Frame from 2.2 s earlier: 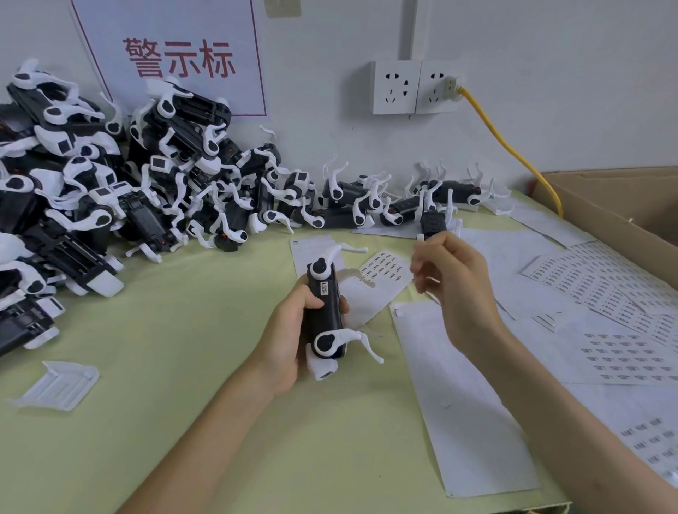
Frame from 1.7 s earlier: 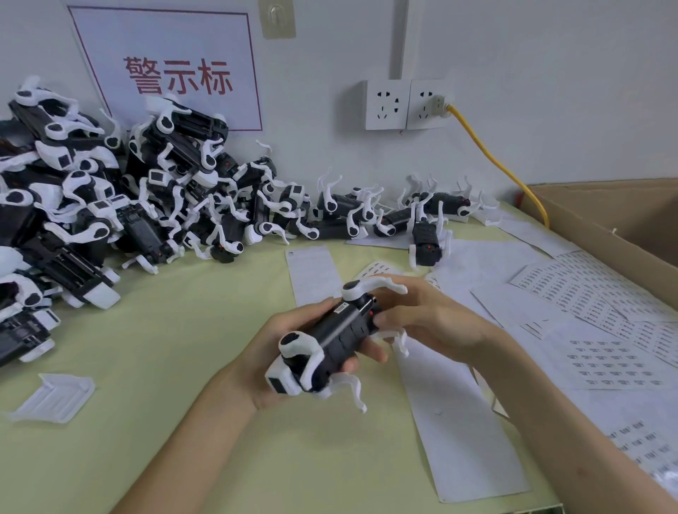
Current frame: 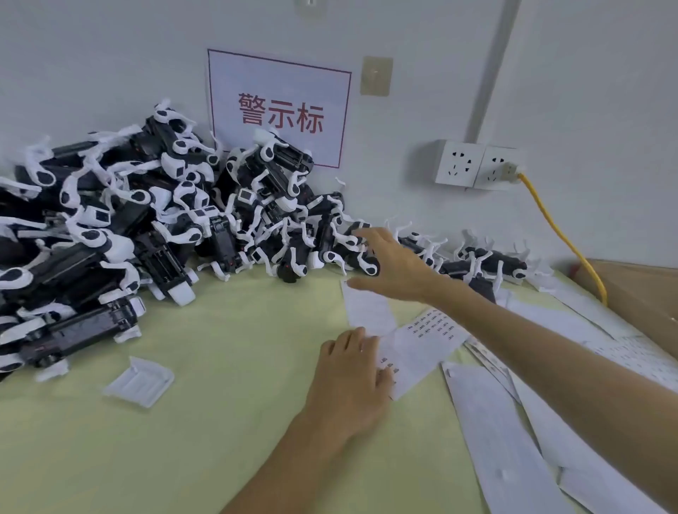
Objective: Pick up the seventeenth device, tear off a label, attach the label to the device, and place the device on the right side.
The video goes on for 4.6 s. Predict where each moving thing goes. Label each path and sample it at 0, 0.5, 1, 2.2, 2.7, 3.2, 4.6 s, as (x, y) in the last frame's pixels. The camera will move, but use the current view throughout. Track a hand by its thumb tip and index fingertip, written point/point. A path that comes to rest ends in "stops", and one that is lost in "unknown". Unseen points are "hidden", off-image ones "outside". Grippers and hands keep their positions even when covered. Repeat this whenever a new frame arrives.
black device with white legs: (286, 156) (268, 150) (287, 192) (409, 320) (400, 323) (415, 331) (429, 357)
small white label sheet: (414, 351) (399, 362) (398, 346) (436, 352) stops
left hand: (387, 360)/(380, 333) (381, 362)/(372, 354) (376, 345)/(367, 322) (364, 294)/(389, 316) (363, 294)/(395, 306) (413, 356)/(411, 371) (424, 363)/(407, 370)
right hand: (348, 284)/(354, 234) (253, 200)/(271, 128) (291, 226)/(281, 162) (417, 325)/(399, 309) (413, 345)/(410, 302) (410, 333)/(401, 310) (428, 337)/(441, 340)

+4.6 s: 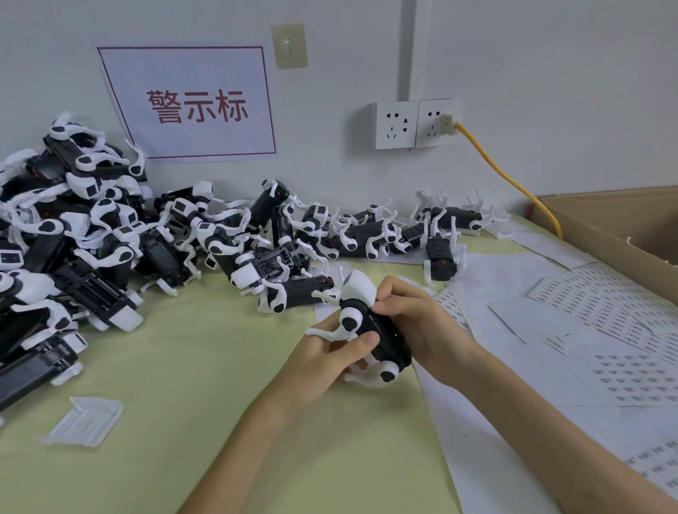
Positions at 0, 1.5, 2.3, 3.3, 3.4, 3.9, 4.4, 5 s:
black device with white legs: (377, 331) (387, 252) (271, 290) (296, 304) (295, 303) (296, 308) (306, 315) (312, 318)
small white label sheet: (367, 327) (367, 327) (377, 320) (348, 302) (346, 301) (353, 311) (350, 315) (361, 327)
left hand: (375, 337)/(360, 348) (311, 297)/(336, 309) (284, 285)/(306, 276) (316, 280)/(333, 282) (330, 290)/(332, 285) (333, 310)/(331, 293) (347, 321)/(351, 314) (353, 319)/(354, 316)
right hand: (371, 311)/(386, 310) (423, 250)/(401, 255) (344, 351)/(352, 310) (347, 313)/(346, 282) (345, 315)/(344, 283) (349, 311)/(354, 289) (348, 320)/(351, 309) (362, 314)/(358, 319)

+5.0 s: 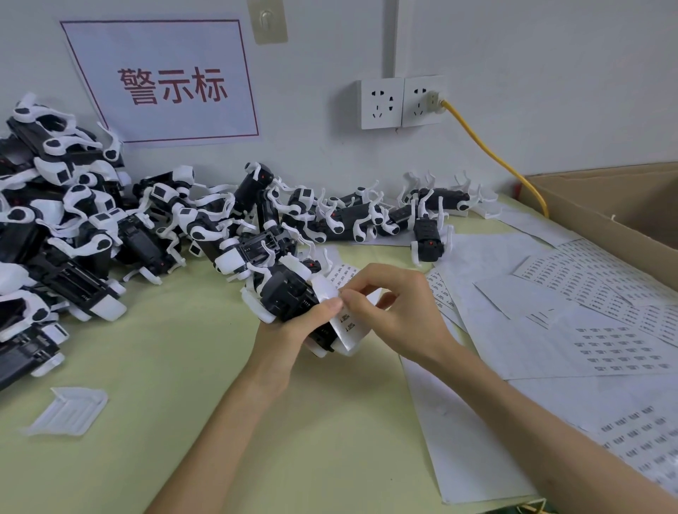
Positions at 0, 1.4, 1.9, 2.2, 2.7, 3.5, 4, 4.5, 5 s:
black device with white legs: (296, 300) (296, 304) (282, 298) (238, 291) (300, 319) (307, 318) (317, 320) (297, 300) (309, 270)
small white label sheet: (344, 307) (345, 312) (334, 287) (325, 297) (343, 330) stops
tiny printed label sticker: (342, 298) (342, 300) (356, 273) (358, 270) (354, 284) (350, 275) (357, 272) (343, 287) hidden
left hand: (337, 299)/(339, 297) (335, 312)/(339, 305) (319, 286)/(314, 280) (260, 264)/(254, 265) (322, 301)/(348, 284) (334, 304)/(348, 269) (348, 318)/(354, 309) (319, 271)/(329, 279) (325, 289)/(344, 268)
right hand: (347, 294)/(343, 300) (347, 296)/(346, 305) (364, 274)/(354, 268) (363, 277)/(356, 251) (367, 298)/(346, 253) (357, 273)/(348, 282) (356, 277)/(359, 285) (346, 283)/(346, 251) (339, 287)/(362, 227)

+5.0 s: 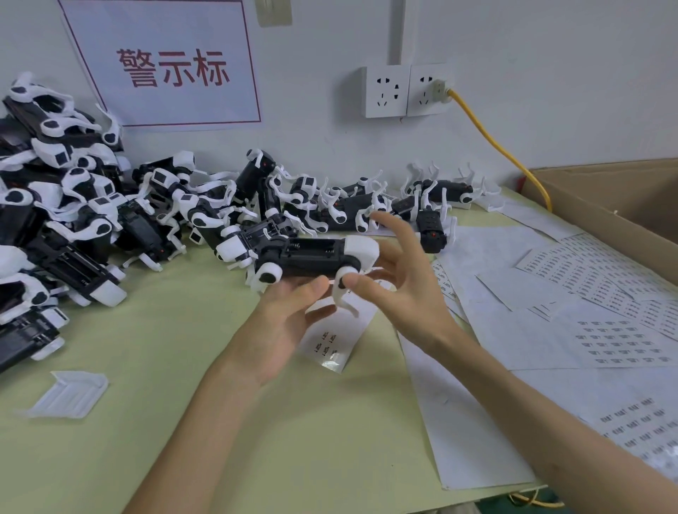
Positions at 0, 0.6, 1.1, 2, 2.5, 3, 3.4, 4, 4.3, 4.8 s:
black device with white legs: (312, 258) (352, 235) (336, 280) (347, 249) (354, 315) (320, 281) (324, 282) (328, 284) stops
left hand: (329, 276)/(348, 256) (307, 298)/(328, 304) (322, 275)/(363, 283) (312, 286)/(335, 274) (352, 297)/(380, 309) (324, 262)/(345, 258) (334, 272)/(348, 258) (345, 290)/(339, 265) stops
right hand: (343, 274)/(367, 215) (394, 223)/(390, 223) (369, 245)/(364, 230) (380, 256)/(384, 215) (367, 255)/(368, 228) (360, 267)/(358, 273) (353, 265)/(355, 274) (350, 270)/(354, 278) stops

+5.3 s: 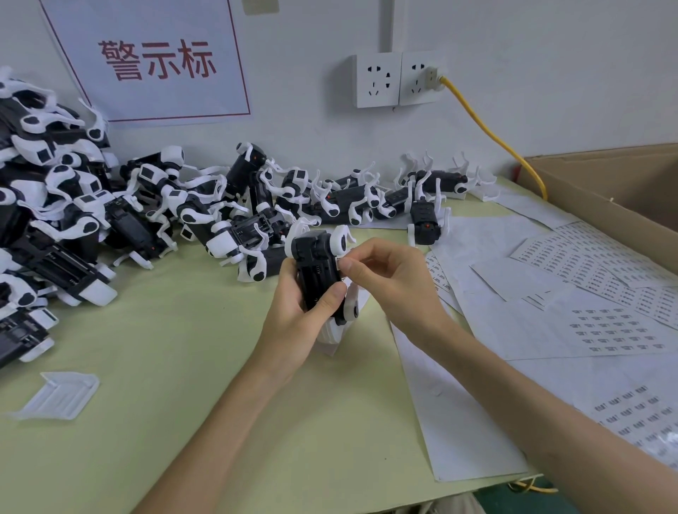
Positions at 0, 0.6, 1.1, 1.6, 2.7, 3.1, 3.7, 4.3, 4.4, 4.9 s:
black device with white legs: (320, 279) (321, 279) (324, 278) (326, 291) (323, 304) (330, 301) (327, 301) (325, 295) (337, 306) (366, 275)
tiny printed label sticker: (339, 262) (339, 263) (328, 256) (333, 268) (323, 277) (332, 277) (333, 277) (340, 277) (355, 291) hidden
left hand: (340, 285)/(327, 260) (347, 283)/(329, 258) (324, 269)/(345, 259) (331, 272)/(358, 270) (334, 279)/(353, 294) (347, 290)/(368, 289) (337, 277)/(362, 295) (323, 260)/(364, 291) (331, 266)/(374, 305) (278, 246)/(339, 279)
right hand: (342, 262)/(346, 272) (340, 266)/(348, 278) (345, 256)/(343, 267) (334, 270)/(348, 278) (339, 281)/(338, 274) (332, 277)/(344, 274) (338, 276)/(347, 279) (380, 241)/(379, 245) (375, 246)/(364, 249) (392, 244)/(376, 281)

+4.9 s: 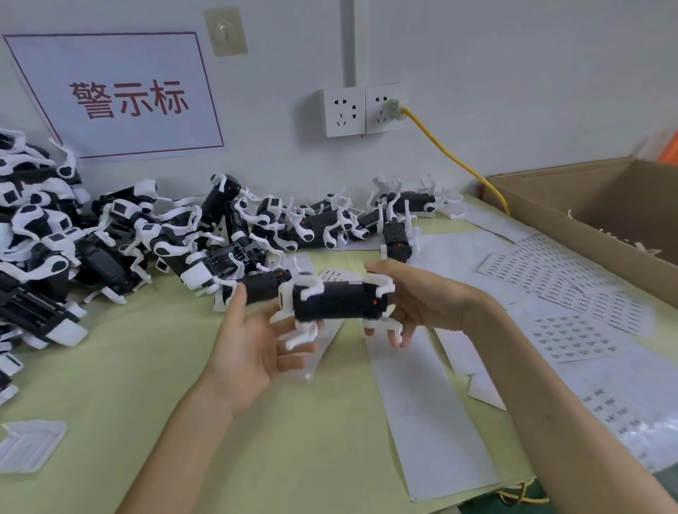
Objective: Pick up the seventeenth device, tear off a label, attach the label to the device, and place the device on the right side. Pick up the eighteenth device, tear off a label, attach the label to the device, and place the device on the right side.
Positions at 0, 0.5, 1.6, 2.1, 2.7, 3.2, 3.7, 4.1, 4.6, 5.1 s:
black device with white legs: (337, 300) (625, 222) hidden hidden hidden hidden hidden hidden hidden hidden
black device with white legs: (257, 287) (257, 287) (294, 290) (318, 291) (307, 284) (334, 253) (306, 287) (310, 297) (321, 310) (252, 283)
left hand: (251, 276)/(312, 305) (232, 289)/(235, 284) (243, 302)/(239, 326) (280, 292)/(281, 320) (284, 287)/(292, 304) (280, 284)/(276, 275) (293, 292)/(312, 307) (296, 291)/(325, 301) (321, 319)/(335, 313) (241, 270)/(259, 320)
right hand: (361, 268)/(349, 304) (469, 229)/(456, 229) (349, 268)/(328, 286) (342, 286)/(316, 271) (324, 315)/(308, 269) (328, 279)/(330, 242) (322, 290)/(303, 263) (312, 294)/(305, 281) (324, 280)/(332, 290) (325, 307)/(324, 285)

